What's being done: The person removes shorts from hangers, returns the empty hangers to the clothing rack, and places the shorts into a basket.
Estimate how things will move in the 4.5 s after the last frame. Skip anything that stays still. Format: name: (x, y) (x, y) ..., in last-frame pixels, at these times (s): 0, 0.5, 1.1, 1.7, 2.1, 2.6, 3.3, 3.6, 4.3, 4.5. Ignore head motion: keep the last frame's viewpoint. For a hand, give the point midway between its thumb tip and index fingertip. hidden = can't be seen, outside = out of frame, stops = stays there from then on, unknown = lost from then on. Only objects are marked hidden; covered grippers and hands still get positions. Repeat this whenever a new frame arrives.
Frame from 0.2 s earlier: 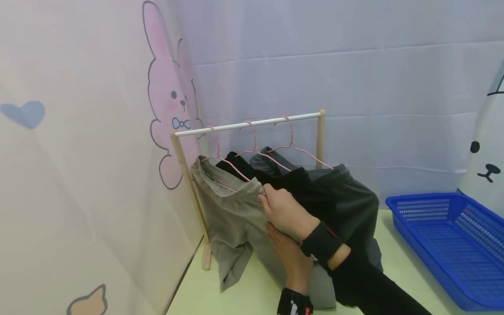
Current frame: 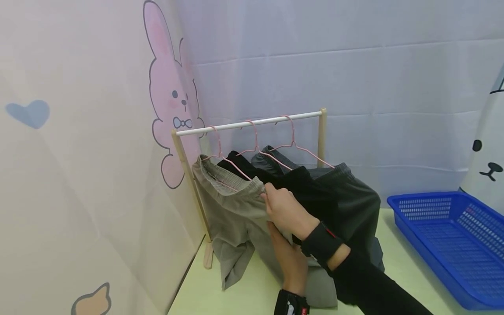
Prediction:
khaki shorts: (242, 219) (243, 218) (261, 225) (303, 237) (330, 262) (344, 283) (340, 280) (340, 279) (336, 286) (338, 286)
pink wire hanger: (221, 158) (222, 152) (242, 153) (282, 162) (305, 183) (320, 207) (323, 206) (324, 205) (312, 211) (308, 211)
left hand: (281, 228) (279, 228) (309, 238) (308, 259) (255, 217) (263, 221) (266, 225) (266, 223) (298, 219) (306, 220)
right hand: (264, 200) (266, 191) (300, 196) (358, 210) (387, 224) (417, 251) (402, 235) (406, 232) (397, 234) (391, 234)

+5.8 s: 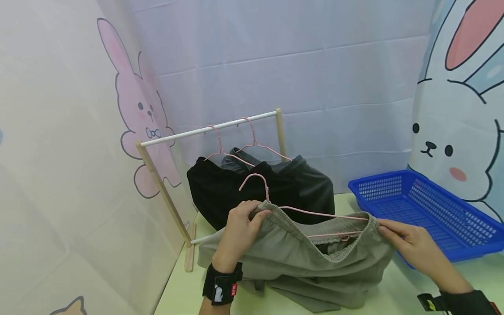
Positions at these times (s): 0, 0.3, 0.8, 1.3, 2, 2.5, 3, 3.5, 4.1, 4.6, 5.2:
khaki shorts: (299, 262) (301, 262) (297, 263) (296, 262) (298, 262) (298, 264) (293, 264) (290, 265) stops
pink wire hanger: (269, 203) (264, 202) (265, 203) (268, 203) (270, 204) (272, 204) (295, 197) (336, 186) (373, 182) (368, 169) (290, 143)
left hand: (270, 212) (267, 212) (267, 212) (269, 214) (272, 215) (273, 215) (262, 217) (254, 219) (249, 220) (250, 222) (259, 225)
right hand: (375, 225) (381, 231) (372, 258) (387, 217) (311, 214) (314, 215) (339, 206) (380, 199) (424, 194) (418, 184) (334, 160)

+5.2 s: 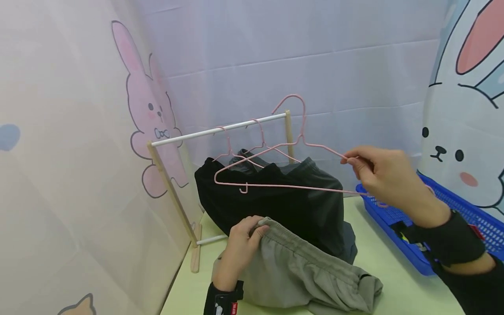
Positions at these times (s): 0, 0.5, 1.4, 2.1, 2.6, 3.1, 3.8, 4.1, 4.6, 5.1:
khaki shorts: (299, 271) (300, 274) (280, 275) (283, 278) (289, 278) (284, 281) (283, 289) (286, 293) (286, 290) (289, 299)
pink wire hanger: (302, 144) (249, 147) (203, 161) stops
left hand: (268, 227) (277, 234) (280, 242) (279, 241) (260, 247) (238, 269) (243, 283) (254, 286) (280, 297) (289, 304)
right hand: (346, 163) (283, 159) (226, 173) (243, 158) (322, 199) (333, 261) (329, 289) (321, 291) (299, 284) (292, 297)

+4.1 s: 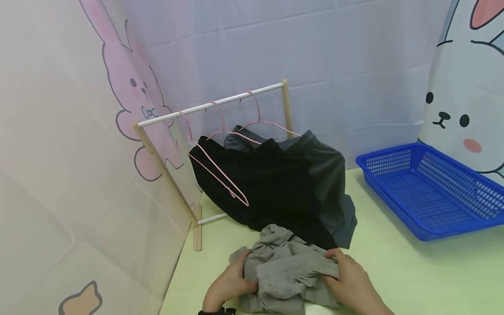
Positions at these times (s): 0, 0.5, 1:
left hand: (256, 265) (281, 274) (291, 280)
right hand: (322, 266) (300, 261) (293, 274)

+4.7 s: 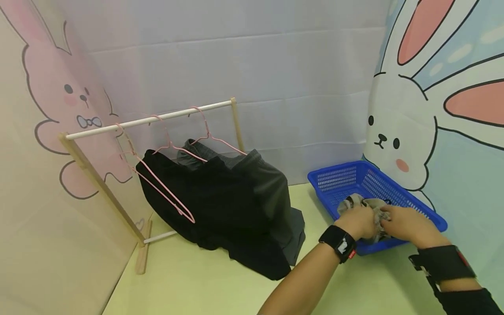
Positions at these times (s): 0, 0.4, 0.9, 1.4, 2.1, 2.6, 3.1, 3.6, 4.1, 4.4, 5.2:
black shorts: (217, 210) (217, 210) (217, 210) (213, 202) (206, 207) (206, 206) (206, 200) (224, 201) (261, 223) (283, 241) (294, 256)
pink wire hanger: (172, 147) (172, 147) (172, 147) (172, 146) (170, 148) (169, 148) (169, 136) (194, 134) (236, 153) (256, 170) (266, 206)
left hand: (369, 230) (358, 218) (262, 208) (244, 214) (234, 216) (232, 218) (234, 215) (265, 223) (258, 236) (228, 231) (214, 230)
right hand: (380, 214) (362, 180) (260, 168) (224, 169) (215, 185) (213, 184) (218, 175) (253, 180) (308, 195) (335, 207) (347, 220)

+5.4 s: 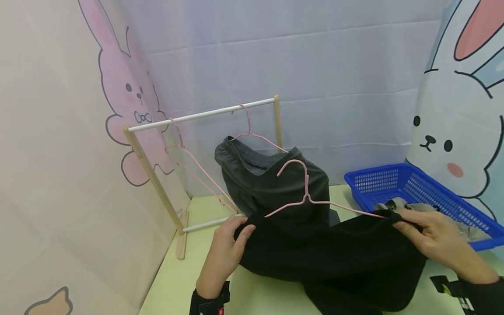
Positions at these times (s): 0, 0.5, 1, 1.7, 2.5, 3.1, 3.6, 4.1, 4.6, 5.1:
black shorts: (335, 254) (328, 257) (311, 263) (299, 269) (296, 270) (292, 264) (291, 268) (291, 270) (291, 274) (289, 275)
pink wire hanger: (306, 201) (305, 199) (287, 202) (273, 208) (270, 216) (258, 208) (262, 210) (264, 212) (268, 215) (273, 217)
left hand: (254, 225) (249, 224) (261, 216) (264, 214) (261, 220) (252, 214) (255, 216) (258, 219) (260, 221) (263, 221)
right hand: (389, 222) (382, 219) (365, 218) (349, 224) (376, 243) (366, 262) (363, 267) (400, 222) (328, 224) (333, 227)

